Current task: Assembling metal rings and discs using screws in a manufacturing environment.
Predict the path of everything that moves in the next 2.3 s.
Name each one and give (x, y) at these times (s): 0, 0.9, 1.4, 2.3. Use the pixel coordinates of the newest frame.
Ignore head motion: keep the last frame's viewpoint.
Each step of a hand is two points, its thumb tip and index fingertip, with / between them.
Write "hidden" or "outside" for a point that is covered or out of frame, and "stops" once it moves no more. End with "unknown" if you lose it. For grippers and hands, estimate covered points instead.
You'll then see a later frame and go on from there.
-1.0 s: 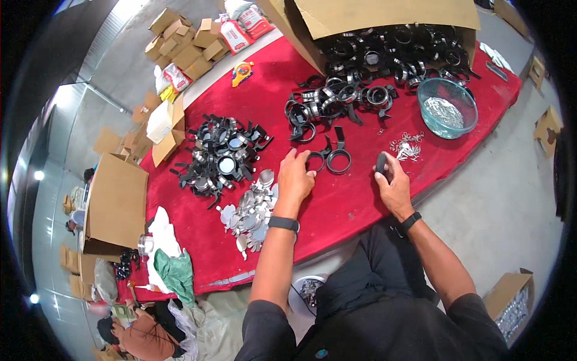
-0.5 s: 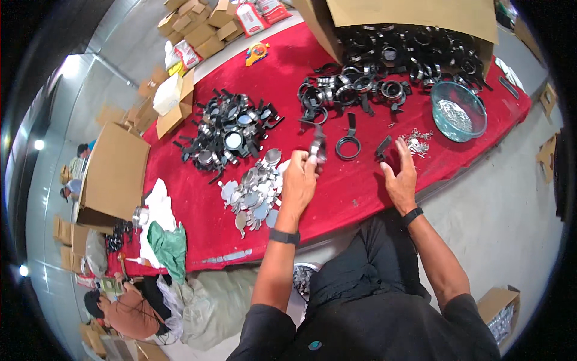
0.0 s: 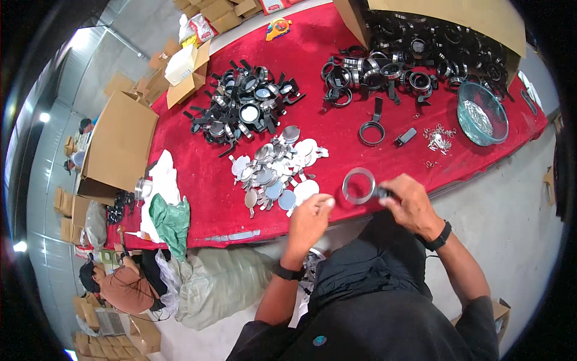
metal ring with black handle: (360, 186) (370, 157) (369, 157) (375, 157)
round metal disc: (287, 199) (307, 187) hidden hidden
left hand: (336, 202)/(336, 201) (309, 189)/(300, 187) (369, 179)/(369, 178) (378, 165)/(367, 159)
right hand: (383, 204)/(384, 186) (384, 180)/(393, 161) (385, 180)/(383, 174) (393, 156)/(391, 149)

